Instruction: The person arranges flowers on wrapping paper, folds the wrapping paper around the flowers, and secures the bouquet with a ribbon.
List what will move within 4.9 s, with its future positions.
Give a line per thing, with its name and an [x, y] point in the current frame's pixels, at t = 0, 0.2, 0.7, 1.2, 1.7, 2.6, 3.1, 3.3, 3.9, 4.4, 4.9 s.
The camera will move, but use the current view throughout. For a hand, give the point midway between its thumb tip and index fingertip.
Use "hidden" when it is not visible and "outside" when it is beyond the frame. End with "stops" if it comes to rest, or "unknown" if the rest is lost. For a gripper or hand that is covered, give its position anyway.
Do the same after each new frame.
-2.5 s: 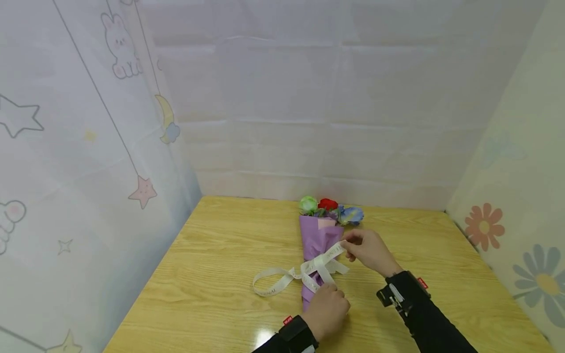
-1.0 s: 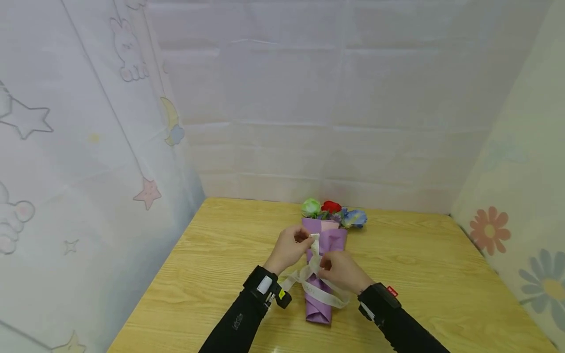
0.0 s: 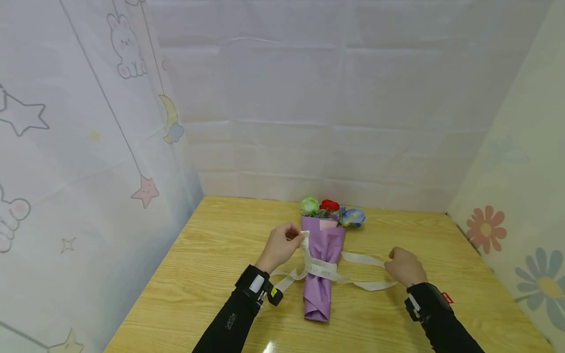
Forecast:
left hand: [309, 238] [310, 236] [313, 238] [314, 240] [315, 243] [311, 250] [306, 266] [303, 276] [318, 273] [338, 318] [326, 252]
right hand: [395, 264] [358, 260] [329, 270] [328, 267] [327, 267] [348, 242] [358, 242] [364, 244] [358, 234] [354, 231] [345, 228]

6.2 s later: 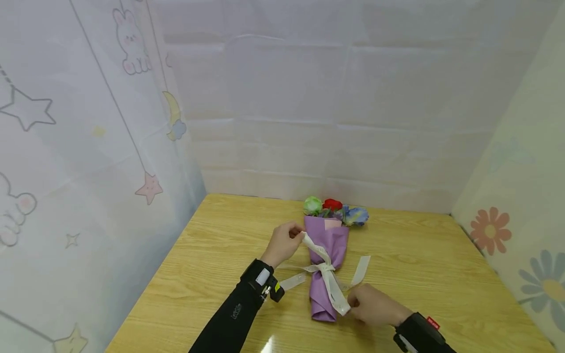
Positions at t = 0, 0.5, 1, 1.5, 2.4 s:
left hand: [311, 234] [309, 235] [302, 236] [291, 239] [274, 249]
right hand: [354, 317] [349, 312] [360, 277] [375, 257] [391, 270]

